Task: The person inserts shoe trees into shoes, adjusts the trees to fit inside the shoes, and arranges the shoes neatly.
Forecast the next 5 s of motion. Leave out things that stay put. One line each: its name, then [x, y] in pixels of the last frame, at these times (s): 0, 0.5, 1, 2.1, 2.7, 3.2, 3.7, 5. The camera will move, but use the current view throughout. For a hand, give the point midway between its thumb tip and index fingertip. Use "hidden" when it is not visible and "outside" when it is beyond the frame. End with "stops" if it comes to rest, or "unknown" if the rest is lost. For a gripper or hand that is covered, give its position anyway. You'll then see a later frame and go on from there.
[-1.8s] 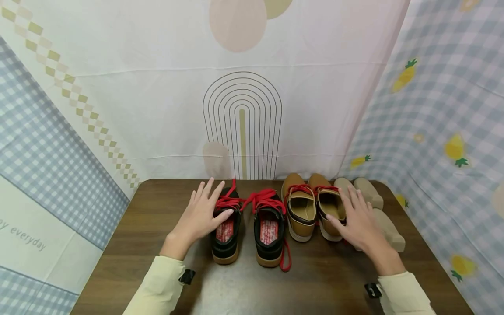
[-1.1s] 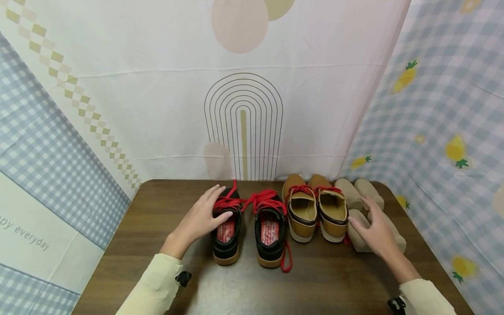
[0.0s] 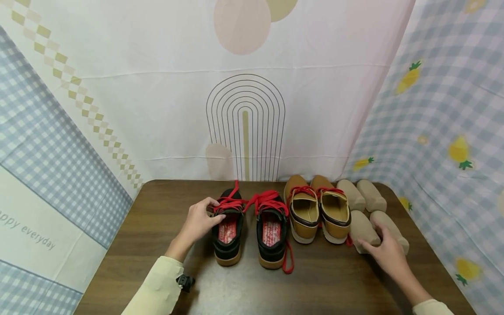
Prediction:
beige shoe tree: [363, 230] [363, 229] [363, 228] [363, 229] [364, 226] [369, 219] [371, 209] [348, 197]
right hand: [368, 229] [368, 233] [368, 235] [368, 235] [370, 234] [378, 227] [379, 218] [360, 206]

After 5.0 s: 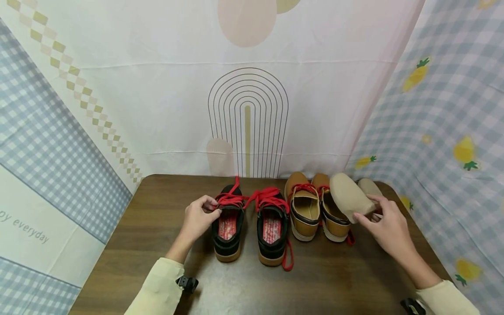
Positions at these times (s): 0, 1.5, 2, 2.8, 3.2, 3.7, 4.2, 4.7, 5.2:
beige shoe tree: [350, 196] [310, 198] [294, 205] [274, 217] [263, 224] [250, 229] [244, 231] [238, 230] [233, 228]
right hand: [362, 205] [324, 204] [309, 210] [288, 220] [278, 226] [264, 230] [255, 231] [248, 231] [242, 229]

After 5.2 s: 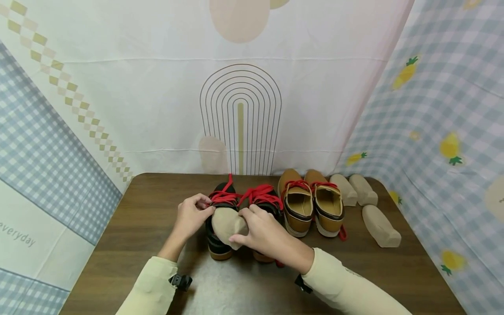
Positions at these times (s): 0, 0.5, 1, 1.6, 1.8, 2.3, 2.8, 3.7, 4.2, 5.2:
right hand: [236, 227] [231, 227] [231, 227] [225, 224] [224, 222] [221, 219] [220, 215] [225, 215] [224, 215] [222, 209]

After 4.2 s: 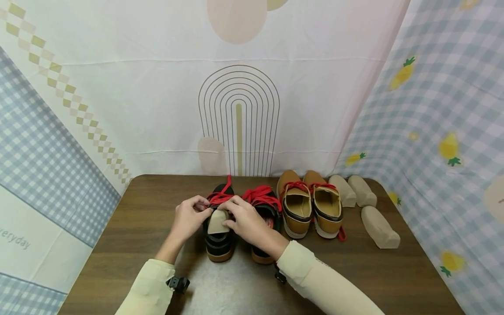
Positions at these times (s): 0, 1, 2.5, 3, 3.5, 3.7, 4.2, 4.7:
right hand: [222, 216] [219, 211] [220, 211] [218, 208] [218, 208] [219, 209] [222, 210] [232, 207]

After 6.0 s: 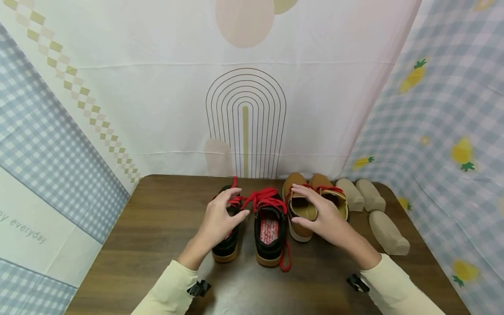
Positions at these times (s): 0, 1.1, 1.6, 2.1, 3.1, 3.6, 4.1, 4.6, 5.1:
left hand: [248, 200] [262, 208] stops
right hand: [293, 204] [358, 213] [381, 213] [388, 225] [396, 236] stops

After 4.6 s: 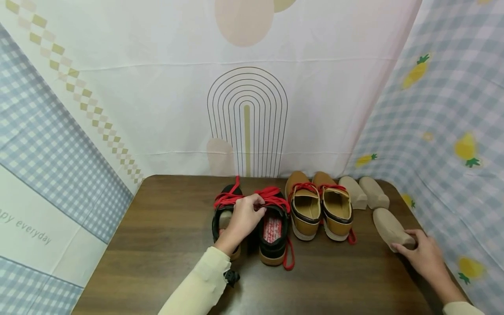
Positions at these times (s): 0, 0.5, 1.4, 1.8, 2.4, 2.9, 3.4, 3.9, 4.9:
beige shoe tree: [392, 228] [390, 228] [390, 219] [387, 214] [378, 208] [364, 208] [350, 210] [340, 212] [319, 221]
right hand: [401, 236] [399, 235] [399, 228] [397, 223] [389, 219] [377, 217] [365, 219] [354, 218] [332, 226]

